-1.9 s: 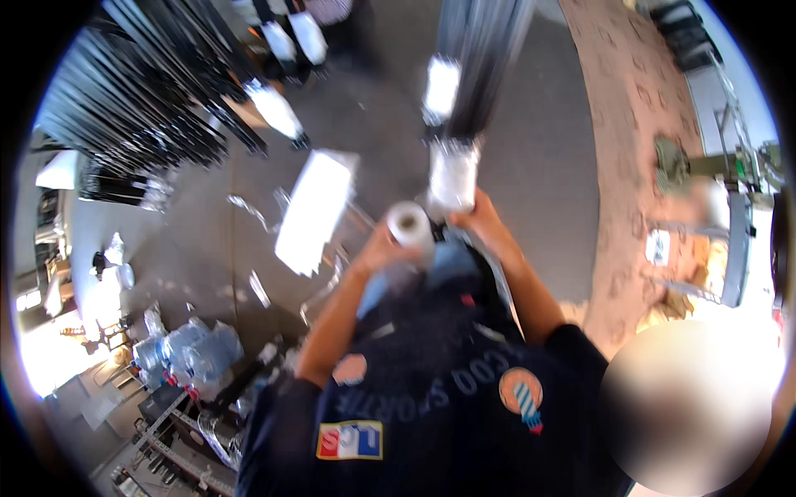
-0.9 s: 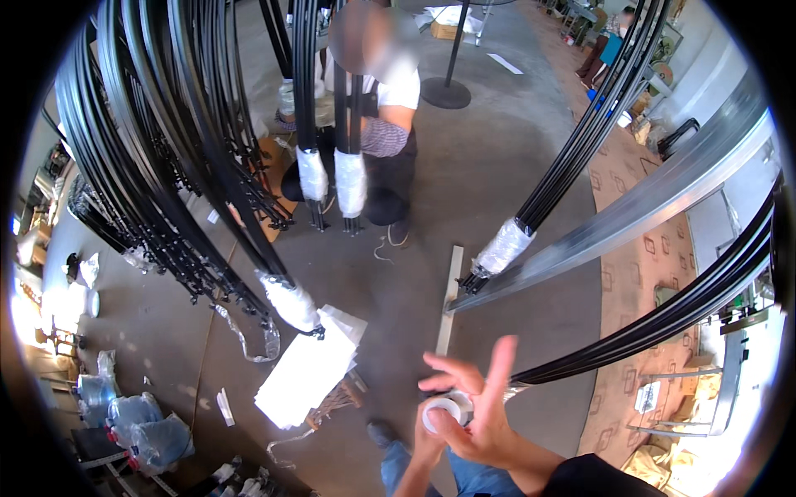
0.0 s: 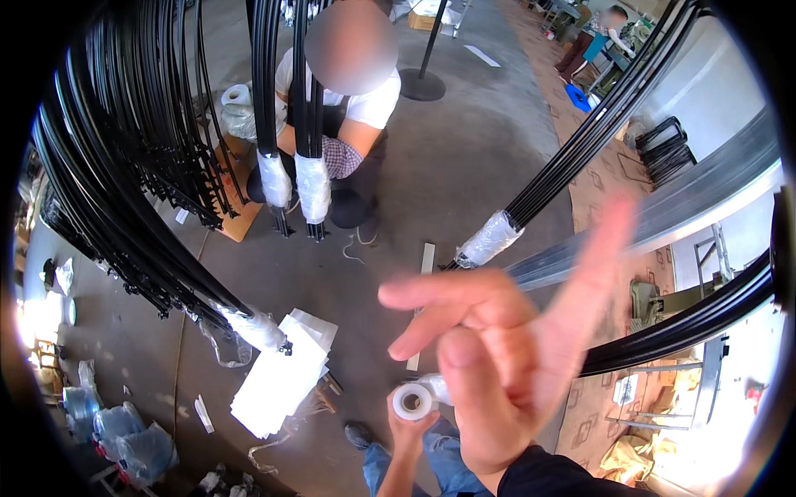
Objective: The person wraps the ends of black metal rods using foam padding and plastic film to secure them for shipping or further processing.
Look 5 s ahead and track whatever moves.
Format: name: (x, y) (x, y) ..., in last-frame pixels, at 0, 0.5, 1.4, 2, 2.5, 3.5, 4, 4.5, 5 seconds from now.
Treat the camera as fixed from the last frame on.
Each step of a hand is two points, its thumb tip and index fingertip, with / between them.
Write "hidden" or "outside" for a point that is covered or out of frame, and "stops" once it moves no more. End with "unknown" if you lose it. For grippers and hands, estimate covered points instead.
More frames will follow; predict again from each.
roll of clear plastic film: (413, 401) (414, 404) (427, 405) (434, 408) (430, 420) (424, 441) (417, 452) (423, 465) (435, 496)
black rod bundle with wrapped ends: (684, 326) (684, 326) (684, 326) (684, 326) (684, 326) (684, 326) (684, 326) (684, 326) (519, 444)
left hand: (441, 413)/(409, 388) (443, 411)/(412, 388) (451, 415)/(422, 392) (457, 417)/(427, 394) unknown
right hand: (462, 337)/(576, 209) (409, 360)/(398, 319) (614, 196)/(678, 133) (425, 364)/(593, 144) (420, 464)/(392, 446) unknown

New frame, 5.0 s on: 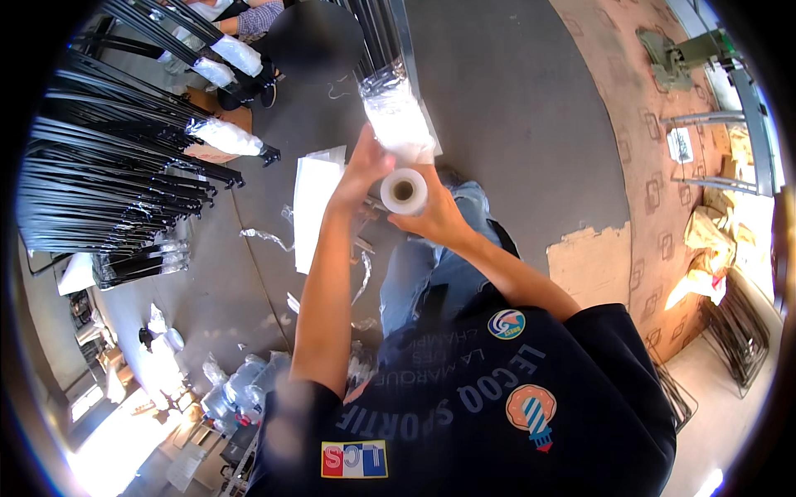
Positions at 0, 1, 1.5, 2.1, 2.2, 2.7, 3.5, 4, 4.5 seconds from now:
roll of clear plastic film: (404, 191) (415, 125) (408, 128) (417, 141) (417, 142) (370, 198) (365, 202) (351, 194) (290, 252)
black rod bundle with wrapped ends: (379, 56) (360, 65) (357, 63) (366, 63) (364, 59) (365, 65) (353, 63) (344, 43) outside
left hand: (394, 154)/(393, 122) (381, 162)/(385, 153) (374, 164)/(365, 137) (406, 161)/(397, 143) (402, 162)/(396, 145) (362, 212)/(373, 180) (364, 190)/(361, 186) (354, 185)/(354, 184) (302, 243)/(300, 243)
right hand: (394, 218)/(407, 169) (418, 153)/(393, 116) (420, 147)/(379, 130) (406, 215)/(420, 169) (399, 212)/(421, 167) (402, 210)/(399, 175) (412, 201)/(385, 158) (412, 204)/(379, 173) (399, 162)/(381, 169)

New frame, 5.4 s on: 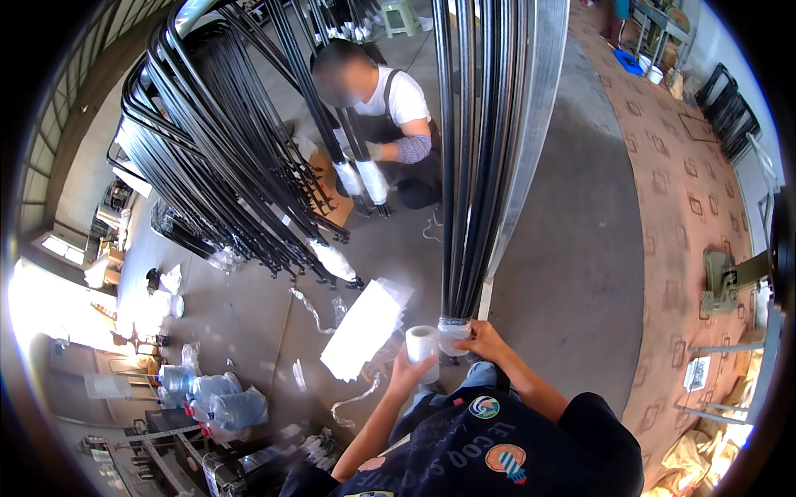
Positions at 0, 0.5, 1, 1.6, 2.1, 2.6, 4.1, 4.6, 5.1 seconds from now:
roll of clear plastic film: (423, 350) (425, 354) (411, 355) (356, 360) (357, 354) (290, 221) (464, 306) (445, 340) (335, 296)
black rod bundle with wrapped ends: (479, 186) (492, 170) (505, 159) (557, 135) stops
black rod bundle with wrapped ends: (236, 168) (236, 168) (236, 168) (236, 168) (236, 168) (252, 157) (484, 147) (539, 177) (579, 243)
left hand: (434, 358)/(423, 340) (439, 358)/(426, 344) (424, 356)/(412, 346) (361, 362)/(353, 350) (324, 367)/(339, 341) (266, 170)/(273, 158) (458, 112)/(475, 87) (404, 313)/(415, 302) (299, 316)/(302, 309)
right hand: (453, 345)/(452, 327) (459, 328)/(459, 311) (472, 303)/(471, 296) (431, 331)/(429, 324) (345, 354)/(357, 337) (283, 239)/(289, 209) (454, 323)/(475, 264) (458, 352)/(443, 299) (327, 290)/(334, 284)

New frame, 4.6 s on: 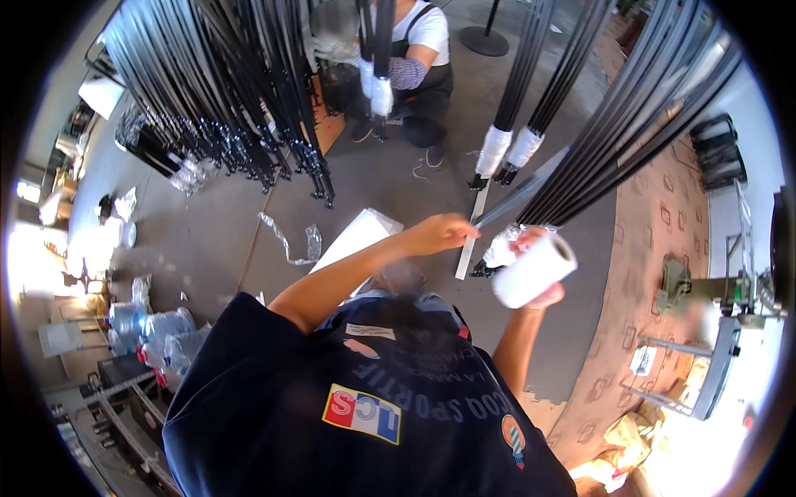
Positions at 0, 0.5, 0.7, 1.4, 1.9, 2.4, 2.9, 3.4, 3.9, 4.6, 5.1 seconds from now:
roll of clear plastic film: (535, 270) (372, 214) (367, 242) (373, 286) (373, 290) (355, 269) (352, 265) hidden hidden hidden hidden
black rod bundle with wrapped ends: (609, 149) (623, 207) stops
white foam sheet: (354, 241) (354, 241) (354, 241) (354, 241) (337, 263) (295, 276) (301, 279) (289, 273) (337, 215) (314, 220) (340, 194)
bunch of bare black rods: hidden hidden hidden hidden hidden hidden hidden (327, 131) (306, 94) (315, 107) (330, 46)
left hand: (465, 240)/(475, 231) (312, 236)/(316, 228) (317, 269)/(320, 263) (349, 284)/(348, 269) (347, 284)/(342, 278) (309, 317)/(304, 313) (318, 314)/(314, 310) (316, 281)/(318, 278) (318, 148)/(318, 142) (314, 158)/(314, 169) (320, 154)/(312, 161)
right hand: (552, 281)/(532, 230) (367, 206)/(368, 202) (361, 235)/(367, 230) (370, 283)/(382, 275) (370, 287)/(380, 278) (350, 278)/(357, 260) (349, 275)/(357, 260) (328, 283)/(315, 264) (336, 204)/(345, 191) (321, 192)/(333, 190) (320, 159)/(331, 166)

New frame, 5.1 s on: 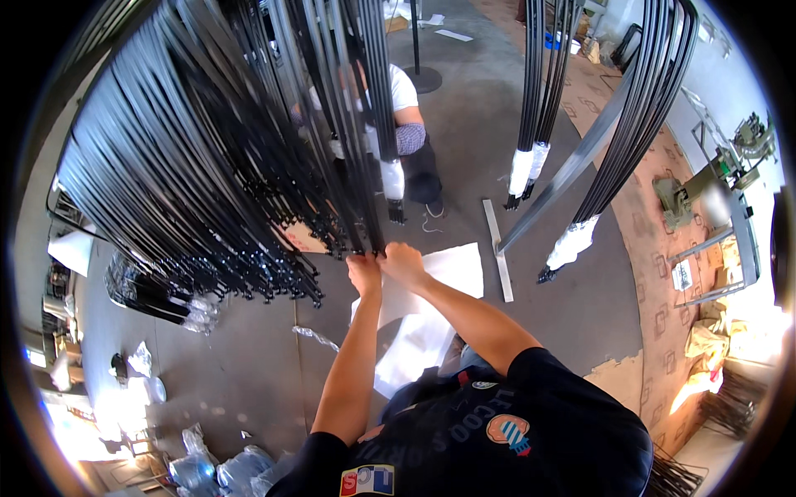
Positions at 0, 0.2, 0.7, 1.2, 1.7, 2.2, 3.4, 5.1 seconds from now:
white foam sheet: (429, 280) (435, 274) (447, 272) (457, 272) (439, 296) (418, 311) (453, 329) (457, 308)
bunch of bare black rods: (338, 137) (313, 123) (281, 140) (298, 139) (345, 181) (330, 194) (394, 198) (399, 212)
left hand: (370, 250)/(364, 259) (373, 248)/(366, 258) (394, 258)/(397, 259) (387, 265)/(386, 266) (384, 274)/(365, 266) (368, 279)/(360, 272) (431, 291)/(449, 267) (430, 321)/(423, 297)
right hand: (381, 255)/(391, 257) (386, 252)/(393, 257) (400, 251)/(407, 251) (410, 254)/(414, 255) (411, 264)/(410, 258) (397, 275)/(388, 265) (438, 294)/(441, 292) (451, 295)/(450, 290)

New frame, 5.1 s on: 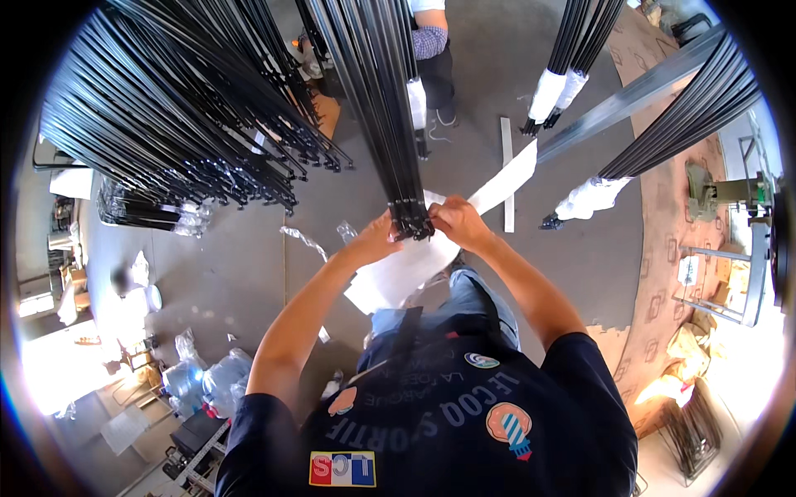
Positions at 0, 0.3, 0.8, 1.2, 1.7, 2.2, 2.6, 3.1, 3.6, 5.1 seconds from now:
white foam sheet: (435, 234) (439, 239) (443, 239) (441, 224) (444, 215) (443, 215) (455, 222) (450, 241) (444, 214) (444, 206)
bunch of bare black rods: (379, 112) (392, 120) (402, 133) (383, 82) (395, 123) (382, 79) (374, 43) outside outside (389, 131)
left hand: (403, 244)/(399, 213) (404, 233)/(401, 209) (402, 226)/(408, 216) (396, 218)/(402, 214) (390, 205)/(395, 200) (391, 204)/(392, 200) (404, 216)/(404, 191) (401, 215)/(396, 204) (392, 203)/(390, 196) (404, 203)/(387, 185)
right hand: (431, 217)/(430, 211) (431, 222)/(428, 212) (446, 221)/(440, 218) (445, 205)/(444, 208) (443, 194)/(442, 195) (435, 198)/(439, 200) (437, 208)/(439, 207) (434, 214)/(434, 208) (428, 198)/(432, 193) (407, 190)/(405, 175)

